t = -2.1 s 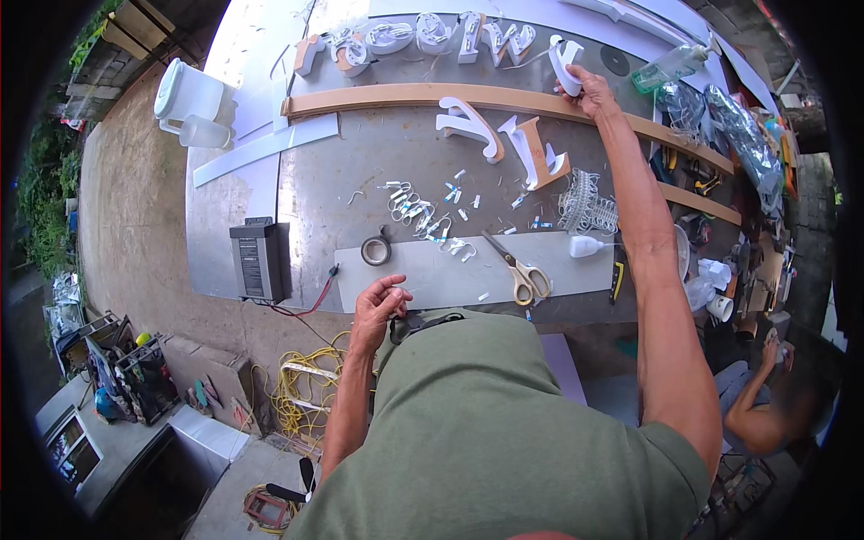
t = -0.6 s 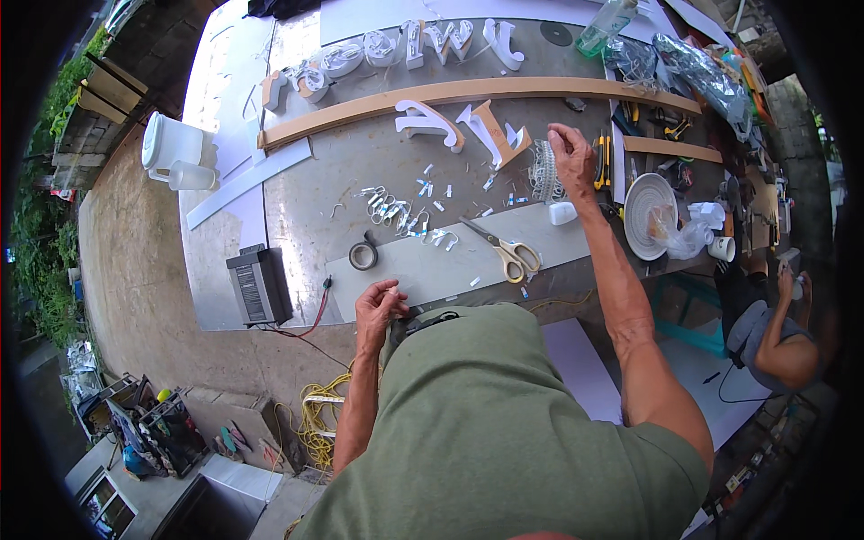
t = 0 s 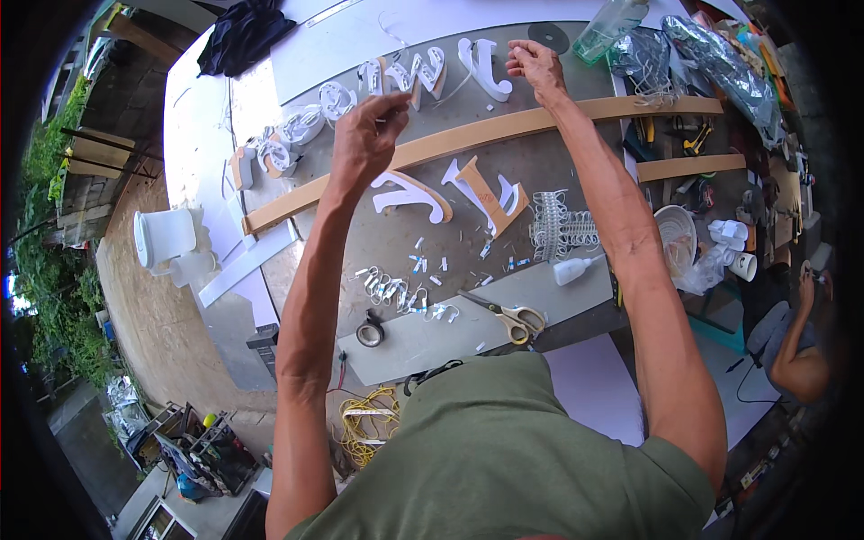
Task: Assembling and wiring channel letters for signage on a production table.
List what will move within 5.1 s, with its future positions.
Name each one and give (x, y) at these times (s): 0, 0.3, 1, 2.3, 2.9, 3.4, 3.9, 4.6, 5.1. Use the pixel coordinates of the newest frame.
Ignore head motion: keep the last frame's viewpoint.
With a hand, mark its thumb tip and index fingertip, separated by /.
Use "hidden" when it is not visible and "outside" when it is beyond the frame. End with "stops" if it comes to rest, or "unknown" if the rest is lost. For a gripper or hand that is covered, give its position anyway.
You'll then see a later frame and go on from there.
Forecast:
left hand: (404, 115)/(407, 97) (437, 45)/(441, 35) (455, 51)/(461, 43) (459, 51)/(459, 44) (459, 51)/(456, 45) (458, 51)/(454, 47) (473, 46)/(467, 41) (484, 23)/(472, 31) (491, 27)/(497, 34)
right hand: (515, 46)/(507, 43) (492, 45)/(490, 43) (489, 48)/(487, 46) (489, 44)/(485, 48) (475, 56)/(484, 49) (471, 68)/(484, 50) (497, 93)/(493, 75) (504, 72)/(513, 54) (506, 77)/(519, 56)

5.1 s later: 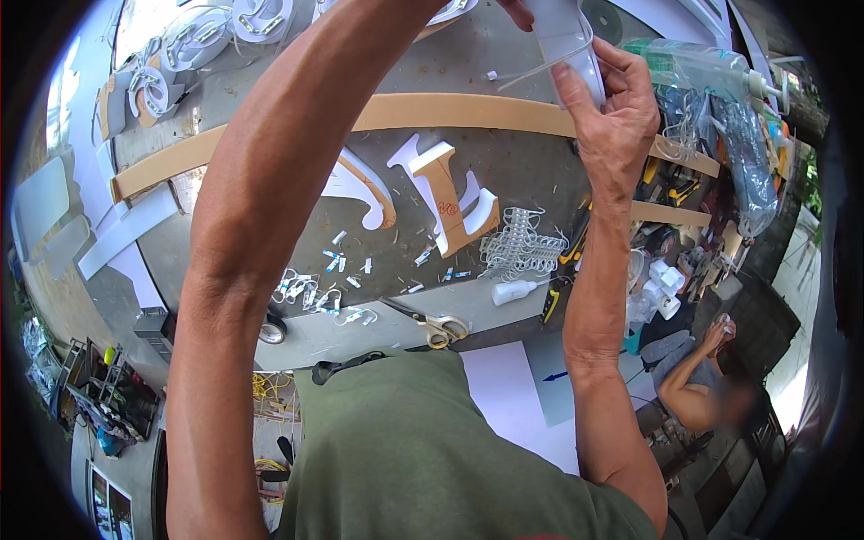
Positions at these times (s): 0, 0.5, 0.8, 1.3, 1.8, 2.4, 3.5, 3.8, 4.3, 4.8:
white channel letter y with brown face and wire: (568, 49) (572, 133) (462, 381) (421, 463) (422, 484) (379, 473) stops
left hand: outside (597, 78)/(524, 25) (442, 418)/(455, 355) (416, 455)/(405, 471) (411, 470)/(410, 497) (373, 464)/(380, 469) (369, 480)/(370, 464) (375, 478)/(366, 458) (386, 485)/(372, 458) (381, 482)/(368, 458)
right hand: (560, 66)/(589, 44) (551, 178)/(632, 146) (481, 391)/(541, 363) (442, 454)/(470, 471) (433, 477)/(473, 495) (418, 477)/(410, 447) (393, 482)/(392, 463) (393, 477)/(395, 463) (393, 471)/(394, 465) (401, 470)/(400, 459)

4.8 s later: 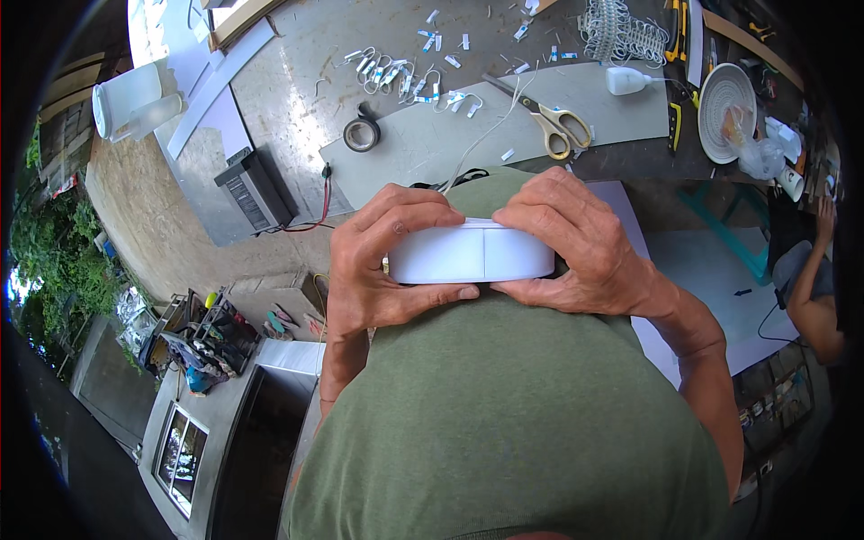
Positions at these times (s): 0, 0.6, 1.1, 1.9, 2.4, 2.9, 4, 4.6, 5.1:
white channel letter y with brown face and wire: (471, 252) (471, 263) (471, 260) (475, 225) (478, 187) (470, 178) (459, 149) (456, 164) (449, 175)
left hand: (475, 292)/(457, 216) (477, 297)/(473, 232) (469, 294)/(466, 230) (492, 278)/(452, 151) (470, 244)/(438, 139) (478, 241)/(444, 121) (477, 188)/(435, 98) (468, 207)/(429, 115) (442, 246)/(397, 106)
right hand: (509, 273)/(508, 221) (511, 275)/(504, 237) (511, 277)/(508, 225) (512, 257)/(509, 204) (512, 220)/(509, 155) (505, 221)/(506, 158) (478, 207)/(496, 136) (479, 207)/(500, 145) (479, 229)/(497, 144)

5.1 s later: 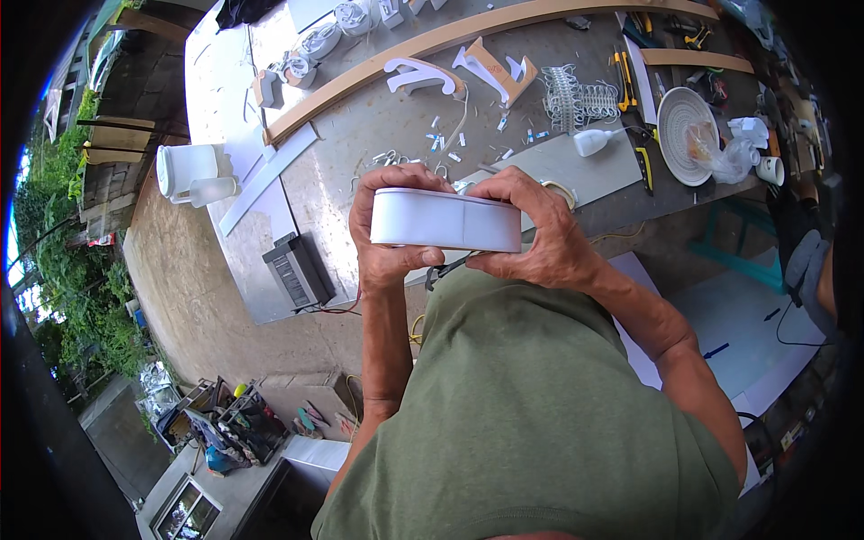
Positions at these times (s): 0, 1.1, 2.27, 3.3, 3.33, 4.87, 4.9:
white channel letter y with brown face and wire: (445, 220) (442, 223) (441, 239) (459, 197) (460, 195) (414, 160) (419, 160)
left hand: (443, 266)/(408, 177) (442, 274)/(400, 192) (440, 283)/(404, 211) (425, 227)/(370, 185) (424, 227)/(377, 183) (386, 207)/(412, 119) (395, 209)/(417, 119)
right hand: (475, 265)/(475, 195) (474, 256)/(474, 189) (464, 272)/(467, 204) (467, 229)/(492, 180) (465, 229)/(490, 179) (452, 214)/(482, 142) (453, 212)/(483, 139)

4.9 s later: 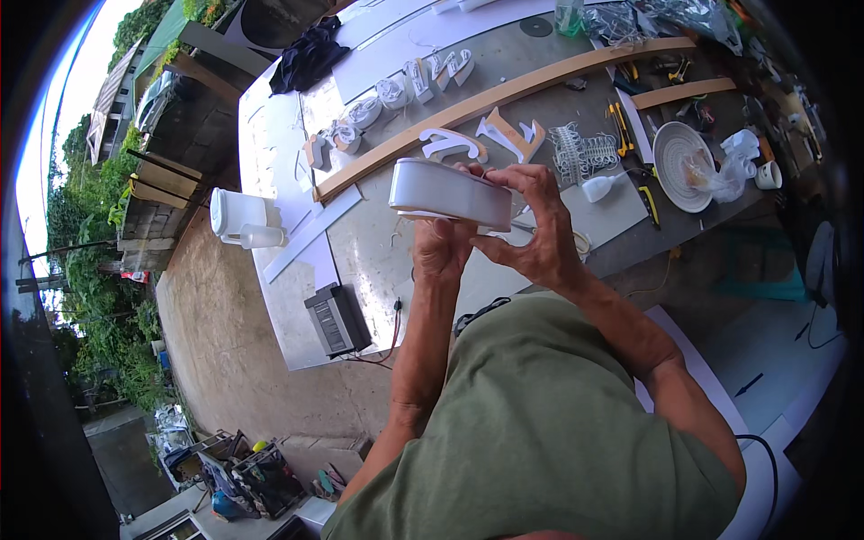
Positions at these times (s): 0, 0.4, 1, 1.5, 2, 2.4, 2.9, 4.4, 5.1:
white channel letter y with brown face and wire: (450, 194) (464, 192) (469, 196) (462, 198) (454, 200) (456, 208) (459, 206) (461, 211) (471, 194)
left hand: (431, 229)/(447, 167) (460, 218)/(459, 166) (486, 224)/(472, 178) (475, 221)/(461, 180) (471, 225)/(454, 173) (466, 235)/(463, 189) (473, 234)/(464, 187) (469, 231)/(466, 191) (477, 212)/(475, 182)
right hand: (477, 239)/(496, 174) (487, 231)/(503, 179) (492, 234)/(502, 188) (492, 240)/(507, 188) (503, 230)/(507, 195) (501, 229)/(503, 202) (493, 241)/(501, 202) (516, 223)/(516, 219) (504, 230)/(508, 207)

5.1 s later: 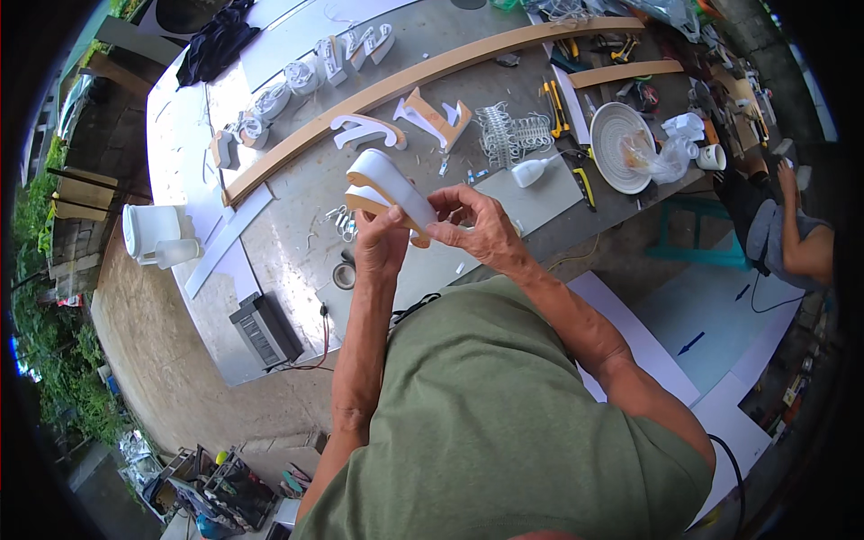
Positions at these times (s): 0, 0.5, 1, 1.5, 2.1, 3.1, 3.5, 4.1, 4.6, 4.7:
white channel letter y with brown face and wire: (389, 193) (383, 177) (383, 179) (394, 168) (399, 33) (417, 23) (423, 25) (411, 28) (396, 30) (396, 30)
left hand: (396, 214)/(393, 176) (395, 200)/(390, 167) (403, 201)/(397, 173) (401, 187)/(409, 162) (420, 195)/(330, 99) (370, 204)/(349, 173) (411, 281)/(402, 266) (410, 275)/(402, 261) (409, 282)/(400, 267) (411, 285)/(403, 272)
right hand: (428, 231)/(431, 203) (413, 228)/(421, 188) (416, 224)/(418, 177) (429, 193)/(427, 175) (427, 52)/(432, 47) (444, 41)/(442, 38) (435, 24)/(438, 32) (417, 25)/(422, 33) (436, 41)/(437, 42) (440, 42)/(430, 45)

